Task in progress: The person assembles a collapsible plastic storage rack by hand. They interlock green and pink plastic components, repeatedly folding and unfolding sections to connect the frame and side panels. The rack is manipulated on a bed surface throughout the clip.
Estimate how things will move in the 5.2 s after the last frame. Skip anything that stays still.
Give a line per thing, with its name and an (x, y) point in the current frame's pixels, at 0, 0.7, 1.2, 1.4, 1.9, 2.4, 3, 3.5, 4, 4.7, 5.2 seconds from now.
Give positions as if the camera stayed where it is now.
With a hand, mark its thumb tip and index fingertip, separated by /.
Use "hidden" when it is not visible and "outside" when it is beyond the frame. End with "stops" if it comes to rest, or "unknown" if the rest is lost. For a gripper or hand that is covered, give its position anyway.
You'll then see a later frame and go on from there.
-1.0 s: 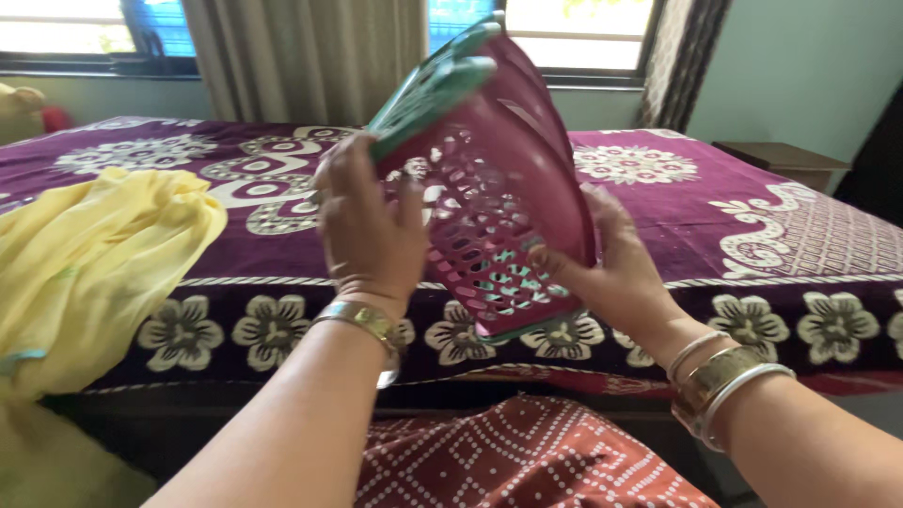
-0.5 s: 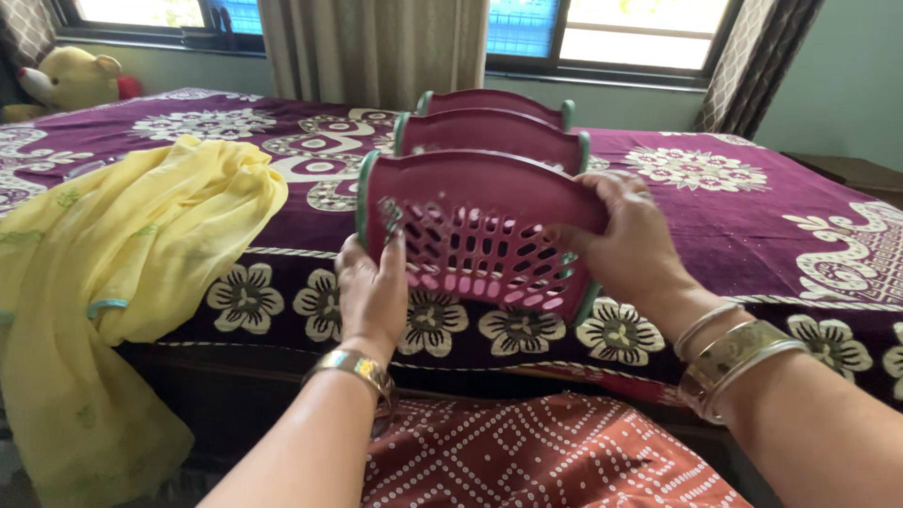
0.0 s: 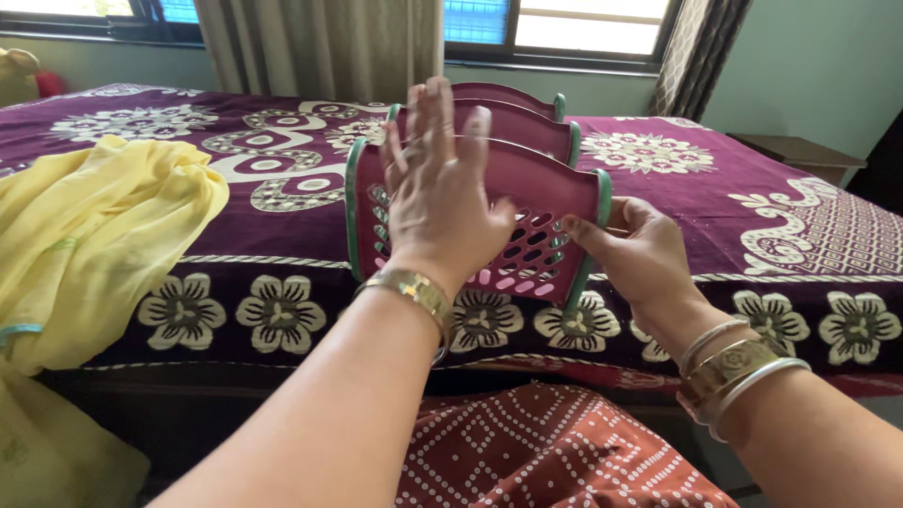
pink and green plastic storage rack: (487, 198) (505, 200) (501, 197) (509, 157) (498, 168) (478, 169) (500, 165) (532, 190) (551, 193) (604, 233) (593, 299)
left hand: (504, 204)/(470, 102) (562, 255)/(557, 141) (560, 250)/(548, 146) (553, 173)/(503, 82) (459, 143)/(407, 141) (519, 77)/(515, 51) (487, 24)/(476, 20) (450, 60)/(458, 27) (472, 47)/(487, 34) (440, 24)/(466, 33) (445, 148)/(455, 131)
right hand: (570, 220)/(580, 211) (598, 274)/(608, 258) (588, 287)/(587, 287) (624, 217)/(625, 218) (609, 104)/(607, 76) (539, 113)/(557, 89) (539, 46)/(564, 33) (498, 42)/(505, 27) (506, 78)/(506, 84) (490, 55)/(494, 43) (466, 154)/(485, 142)

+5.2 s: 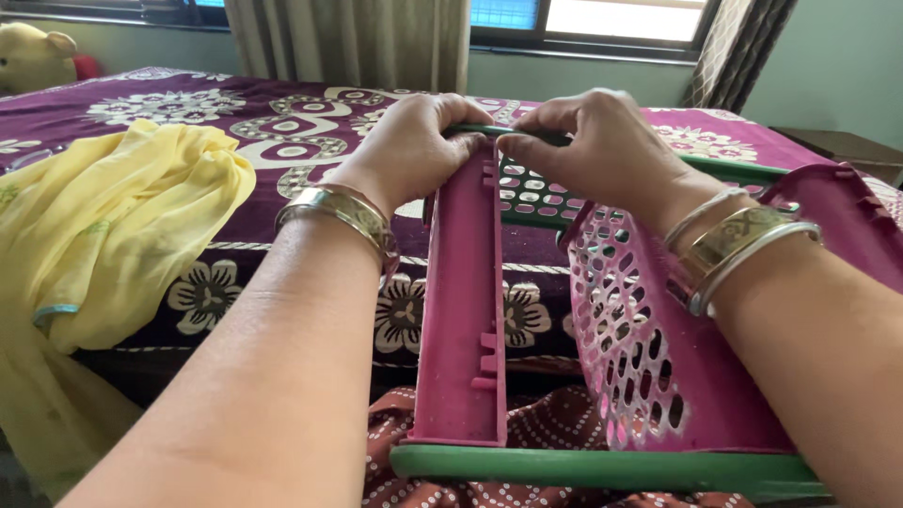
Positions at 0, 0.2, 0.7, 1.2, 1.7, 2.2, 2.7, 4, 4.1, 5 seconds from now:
pink and green plastic storage rack: (628, 303) (626, 304) (624, 307) (623, 308) (624, 298) (643, 248) (644, 222) (644, 208) (646, 208) (664, 223)
left hand: (480, 141)/(491, 123) (474, 145)/(480, 132) (477, 149)/(479, 139) (472, 149)/(474, 142) (441, 153)/(454, 144) (435, 143)/(461, 143) (458, 203)/(481, 239) (475, 215)/(507, 244) (473, 214)/(502, 242) (521, 188)/(527, 199)
right hand: (503, 147)/(521, 136) (494, 157)/(511, 125) (491, 169)/(504, 149) (483, 163)/(510, 152) (484, 160)/(491, 138) (500, 180)/(516, 188) (498, 307)/(536, 295) (529, 284)/(556, 289) (531, 284)/(555, 287) (477, 336)/(528, 283)

